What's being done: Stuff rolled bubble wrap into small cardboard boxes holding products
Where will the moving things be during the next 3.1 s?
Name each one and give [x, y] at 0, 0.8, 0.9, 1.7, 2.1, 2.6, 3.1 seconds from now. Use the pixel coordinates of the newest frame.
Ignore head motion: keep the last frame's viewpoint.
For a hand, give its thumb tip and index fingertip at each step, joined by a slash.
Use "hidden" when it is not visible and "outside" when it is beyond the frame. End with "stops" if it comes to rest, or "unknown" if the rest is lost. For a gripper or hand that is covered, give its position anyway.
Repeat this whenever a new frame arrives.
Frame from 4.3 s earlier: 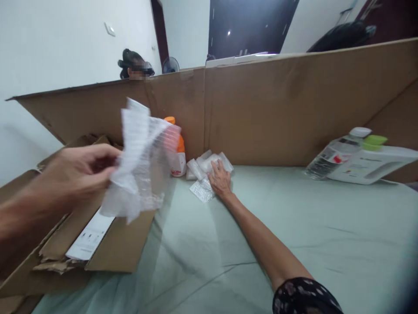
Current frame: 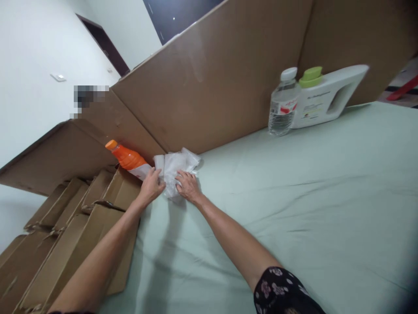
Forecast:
small bubble wrap roll: [159, 164] [168, 164] stops
cardboard box holding a white carton: [98, 253] [98, 253] [98, 253] [98, 253] [157, 244] [146, 247] [193, 222]
left hand: [163, 182]/[161, 170] [165, 263]/[166, 249] [165, 266]/[165, 252] outside/[86, 309] [120, 312]/[113, 297] [135, 295]/[127, 278] [167, 263]/[163, 244]
right hand: [178, 185]/[174, 179] [173, 184]/[172, 178] [166, 189]/[164, 183] [101, 228]/[101, 232] [136, 285]/[123, 294] [186, 247]/[183, 224] [229, 251]/[221, 229]

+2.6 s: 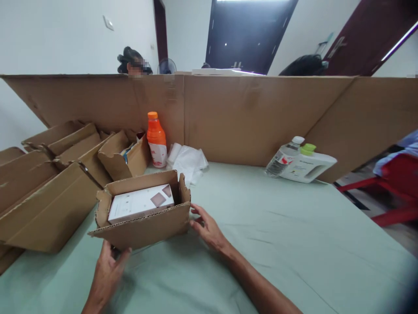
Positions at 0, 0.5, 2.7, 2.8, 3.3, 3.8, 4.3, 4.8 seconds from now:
cardboard box holding a white carton: [144, 212] [194, 208] [197, 206] [197, 206] [199, 201] stops
left hand: [131, 243]/[120, 229] [167, 228]/[164, 214] unknown
right hand: [190, 221]/[189, 205] [224, 234]/[219, 219] [271, 243]/[265, 234] [257, 245]/[252, 229] [228, 228]/[225, 219] [228, 231]/[226, 221] [228, 229]/[226, 222] [229, 237]/[224, 228]

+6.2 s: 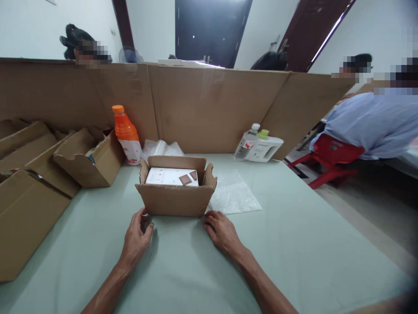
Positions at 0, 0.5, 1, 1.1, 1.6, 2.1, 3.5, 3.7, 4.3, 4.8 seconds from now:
large bubble wrap sheet: [234, 194] [234, 194] [234, 194] [234, 194] [234, 194] [234, 194] [210, 244] [195, 248] [190, 261] [186, 245]
cardboard box holding a white carton: [176, 189] [176, 189] [176, 189] [176, 189] [176, 189] [175, 186] [170, 177] stops
left hand: [151, 222]/[147, 208] [150, 223]/[147, 207] [150, 222]/[148, 208] [150, 222]/[148, 208] [151, 222]/[148, 208] [149, 215]/[145, 202] [174, 255]/[183, 244] [161, 245]/[164, 248] [154, 241]/[154, 241] [155, 230]/[157, 223]
right hand: [207, 224]/[204, 226] [204, 225]/[202, 227] [205, 224]/[202, 226] [205, 224]/[202, 225] [205, 224]/[202, 225] [205, 202]/[203, 192] [195, 259]/[187, 255] [208, 278]/[201, 252] outside/[204, 270] [214, 253]/[211, 250]

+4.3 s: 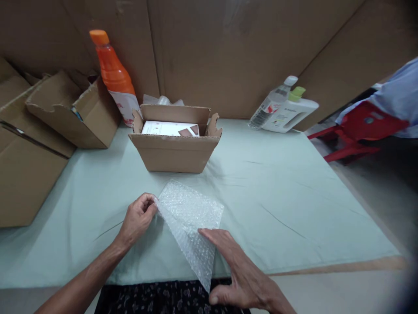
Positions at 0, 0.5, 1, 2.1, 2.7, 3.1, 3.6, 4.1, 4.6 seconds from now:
large bubble wrap sheet: [192, 223] [189, 208] [187, 211] [190, 223] [186, 220] [185, 221] [186, 223] [190, 229] [200, 220]
left hand: [157, 204]/[157, 204] [158, 194]/[160, 188] [159, 195]/[163, 183] [175, 260]/[190, 243] [175, 242]/[182, 232] [169, 230]/[173, 224] [169, 244]/[176, 222] [175, 223]/[179, 213] [181, 224]/[177, 203]
right hand: [212, 309]/[206, 233] [216, 218]/[214, 215] [209, 217]/[208, 214] [211, 242]/[209, 226] [207, 265]/[211, 227] [199, 232]/[198, 218] [192, 240]/[185, 232] [196, 232]/[199, 214] [203, 221]/[205, 217]

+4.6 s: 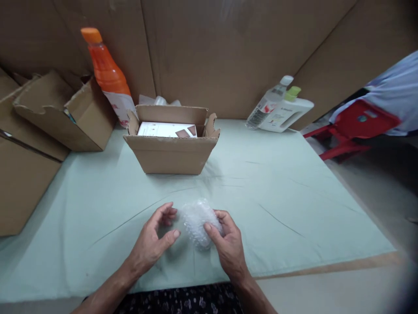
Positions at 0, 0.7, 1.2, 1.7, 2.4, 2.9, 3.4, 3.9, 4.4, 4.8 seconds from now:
large bubble wrap sheet: [199, 223] [192, 225] [193, 224] [209, 112] [207, 125] [207, 132] [205, 135] [202, 137] stops
left hand: [179, 229]/[176, 206] [186, 237]/[187, 217] [182, 229]/[184, 227] [180, 190]/[184, 189] [179, 191]/[185, 190] [180, 190]/[185, 190] [180, 190]/[185, 190] [179, 190]/[184, 190] [153, 180]/[153, 174] [156, 167]/[147, 155]
right hand: [202, 225]/[204, 220] [197, 221]/[198, 214] [201, 222]/[207, 222] [211, 107]/[217, 108] [198, 122]/[210, 121] [204, 127]/[210, 128] [204, 128]/[203, 132] [204, 129]/[201, 136] [238, 163]/[234, 161] [204, 168]/[205, 152]

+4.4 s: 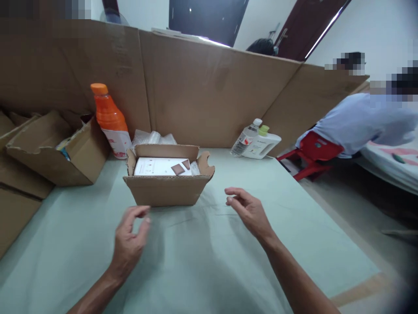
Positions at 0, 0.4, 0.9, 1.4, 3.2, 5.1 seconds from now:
large bubble wrap sheet: [195, 168] [194, 168] [209, 195] [231, 196] hidden hidden
cardboard box holding a white carton: [167, 178] [167, 178] [175, 202] [195, 202] [286, 165] [286, 165]
left hand: [147, 218]/[148, 210] [150, 202]/[140, 189] [150, 230]/[142, 216] [174, 229]/[164, 212] [243, 243]/[252, 238] outside
right hand: [229, 196]/[225, 194] [197, 199]/[197, 183] [213, 228]/[210, 215] [234, 230]/[231, 219] [285, 199]/[298, 192] [183, 219]/[178, 207]

